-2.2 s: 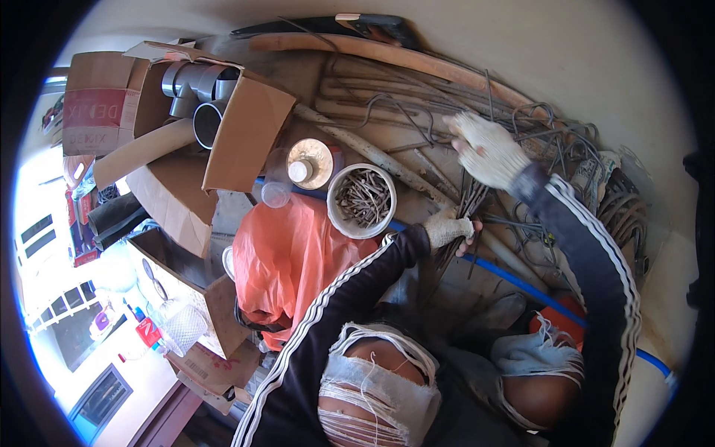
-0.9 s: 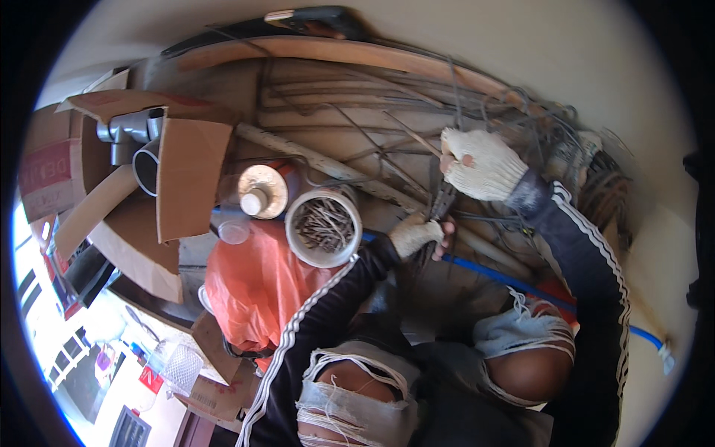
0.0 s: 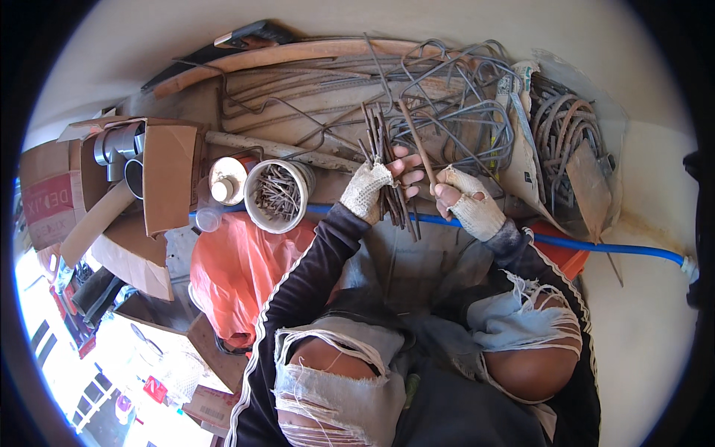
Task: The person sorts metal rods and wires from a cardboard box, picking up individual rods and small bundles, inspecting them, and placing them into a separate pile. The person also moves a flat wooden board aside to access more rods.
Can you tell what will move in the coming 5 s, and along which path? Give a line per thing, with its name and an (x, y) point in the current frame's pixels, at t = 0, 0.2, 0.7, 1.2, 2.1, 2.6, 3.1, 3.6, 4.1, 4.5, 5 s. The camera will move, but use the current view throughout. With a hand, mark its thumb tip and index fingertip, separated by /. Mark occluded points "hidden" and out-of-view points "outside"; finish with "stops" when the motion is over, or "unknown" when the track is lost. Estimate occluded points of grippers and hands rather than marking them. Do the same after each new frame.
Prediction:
bundle of short rusty rods: (388, 173) (390, 173) (375, 181) (363, 199) (362, 197) (361, 198) (357, 197) (356, 198) (358, 198) (359, 197) (372, 178)
short rusty rod: (419, 145) (416, 150) (404, 160) hidden hidden hidden hidden hidden hidden hidden hidden
bunch of rectangular wire loops: (460, 129) (460, 129) (460, 129) (445, 140) (437, 161) (440, 170) stops
tangle of bent wires: (447, 74) (447, 74) (447, 74) (447, 74) (447, 74) (447, 74) (447, 74) (438, 87) (439, 86) (441, 86) (426, 94)
left hand: (394, 165)/(402, 150) (396, 164)/(403, 150) (374, 169)/(385, 162) (359, 187)/(372, 183) (360, 185)/(372, 186) (359, 183)/(372, 185) (355, 182)/(371, 184) (353, 186)/(370, 186) (358, 190)/(373, 185) (362, 190)/(374, 183) (377, 173)/(389, 166)
right hand: (437, 188)/(437, 194) (434, 196)/(441, 195) (426, 201)/(425, 198) (436, 184)/(436, 165) (477, 156)/(485, 151) (476, 232)/(475, 222) (455, 102)/(450, 93) (422, 110)/(421, 106) (421, 102)/(423, 103) (429, 108)/(431, 103) (444, 71)/(450, 65)

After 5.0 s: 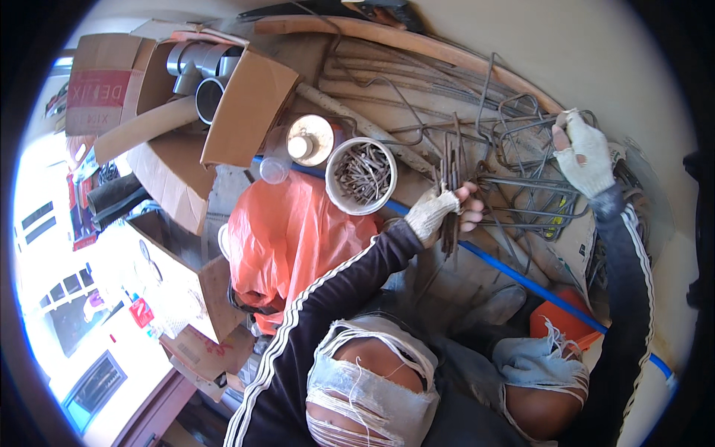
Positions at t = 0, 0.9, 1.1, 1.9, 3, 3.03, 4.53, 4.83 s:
bundle of short rusty rods: (451, 193) (444, 203) (445, 207) (440, 210) (437, 205) (436, 206) (420, 197) (426, 196)
tangle of bent wires: (534, 140) (536, 155) stops
long wooden plank: (422, 45) (411, 58) (405, 59) (402, 88) (408, 84) stops
left hand: (460, 191)/(470, 189) (448, 200)/(455, 204) (451, 204)/(456, 207) (451, 206)/(455, 211) (449, 199)/(457, 204) (448, 198)/(456, 202) (427, 189)/(433, 190) (430, 189)/(435, 189)
right hand: (557, 127)/(563, 123) (468, 81)/(464, 61) (469, 86)/(467, 66) (457, 105)/(457, 90) (489, 74)/(478, 57) (499, 78)/(487, 59) (618, 163)/(619, 163) (613, 159)/(610, 160)

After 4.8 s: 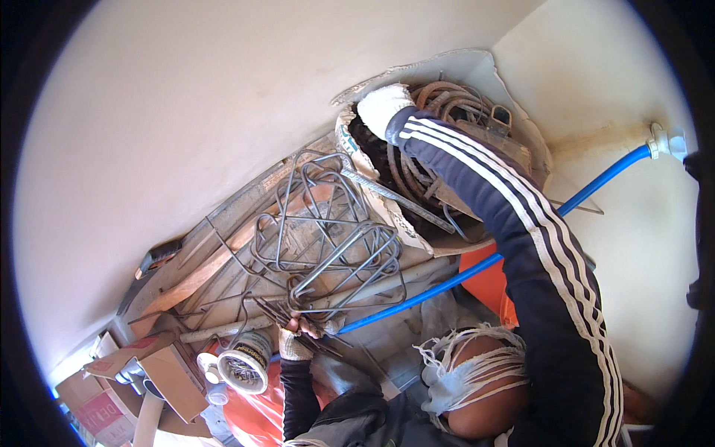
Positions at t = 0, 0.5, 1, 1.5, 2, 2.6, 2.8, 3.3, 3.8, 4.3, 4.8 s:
bundle of short rusty rods: (295, 326) (295, 326) (295, 326) (296, 331) (315, 307) (321, 319) stops
thin short metal rod: hidden hidden hidden (461, 48) (336, 261) hidden hidden hidden hidden hidden hidden
left hand: (292, 321)/(297, 315) (291, 321)/(296, 314) (293, 322)/(298, 314) (297, 331)/(302, 319) (288, 302)/(320, 288) (330, 316)/(334, 309) stops
right hand: (370, 112)/(373, 112) (368, 113)/(372, 113) (444, 74)/(450, 69) (482, 37)/(480, 37) (362, 243)/(357, 245) (374, 112)/(373, 107) (372, 122)/(376, 117) (368, 127)/(371, 121) (364, 122)/(366, 113) (370, 118)/(368, 110) (376, 116)/(368, 102)

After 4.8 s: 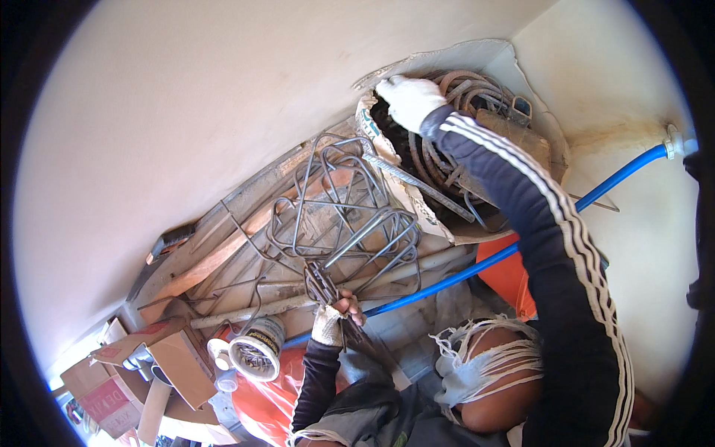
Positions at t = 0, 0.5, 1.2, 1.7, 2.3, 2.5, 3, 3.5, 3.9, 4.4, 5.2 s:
pair of short rusty rods: hidden hidden hidden hidden (406, 71) (430, 55) (438, 94) (343, 306) hidden hidden hidden
left hand: (342, 301)/(346, 294) (339, 301)/(347, 294) (342, 303)/(349, 294) (343, 301)/(351, 293) (343, 299)/(350, 291) (341, 298)/(350, 290) (341, 296)/(349, 287) (305, 287)/(332, 277) (302, 294)/(323, 292) (304, 301)/(329, 292) (309, 298)/(330, 291)
right hand: (396, 102)/(389, 88) (424, 81)/(417, 81) (387, 101)/(391, 99) (384, 98)/(389, 97) (414, 75)/(415, 69) (423, 62)/(417, 69) (436, 93)/(420, 92) (373, 288)/(360, 287) (433, 97)/(430, 98) (390, 98)/(392, 96) (393, 102)/(397, 99)

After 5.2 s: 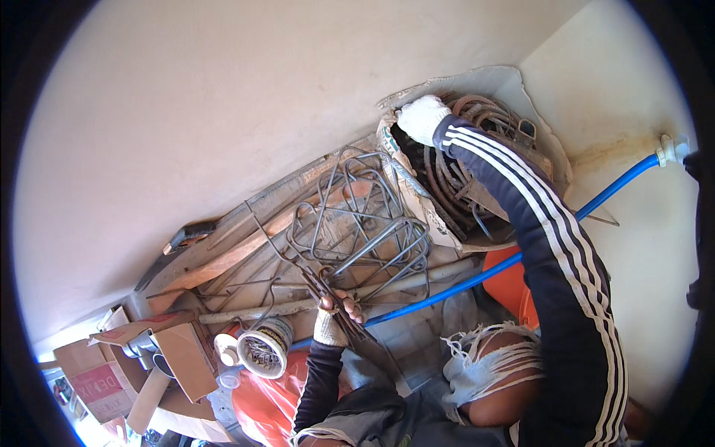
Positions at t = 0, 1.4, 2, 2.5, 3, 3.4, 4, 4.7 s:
bunch of curved rebar pieces: (460, 145) (460, 145) (460, 145) (459, 154) (473, 164) (473, 161) (459, 152) (455, 152)
flat brown square plate: (508, 184) (508, 184) (508, 184) (508, 184) (524, 196) (521, 189) (501, 192) (501, 192)
left hand: (322, 300)/(342, 295) (327, 291)/(344, 286) (335, 298)/(341, 302) (340, 306)/(346, 305) (344, 311)/(348, 308) stops
right hand: (410, 123)/(414, 120) (399, 179)/(382, 173) (460, 120)/(453, 117) (435, 118)/(440, 110) (481, 119)/(489, 114) (483, 120)/(490, 119) (450, 114)/(454, 109) (430, 119)/(432, 113)

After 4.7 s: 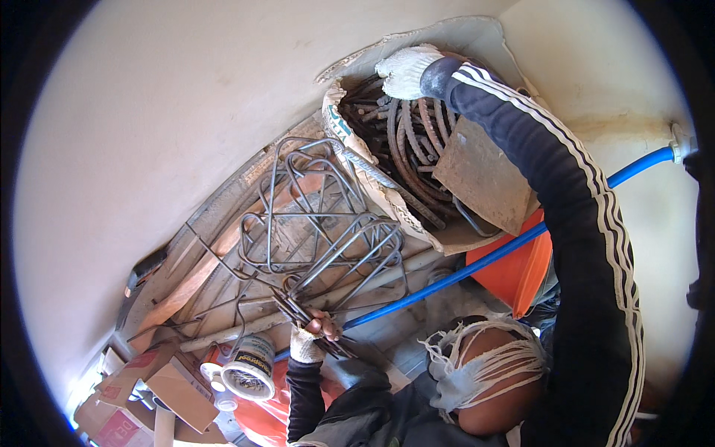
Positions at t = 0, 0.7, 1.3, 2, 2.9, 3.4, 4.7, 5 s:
bunch of curved rebar pieces: (422, 123) (422, 123) (422, 123) (422, 123) (480, 125) (486, 128) stops
flat brown square plate: (486, 175) (486, 175) (486, 175) (486, 175) (556, 176) (564, 182) (550, 163) (550, 163)
right hand: (388, 84)/(389, 76) (364, 104)/(369, 100) (368, 104)/(370, 101) (398, 173)/(402, 160) (523, 137)/(501, 109) (545, 140)/(540, 135) (462, 202)/(452, 183) (424, 187)/(421, 176)

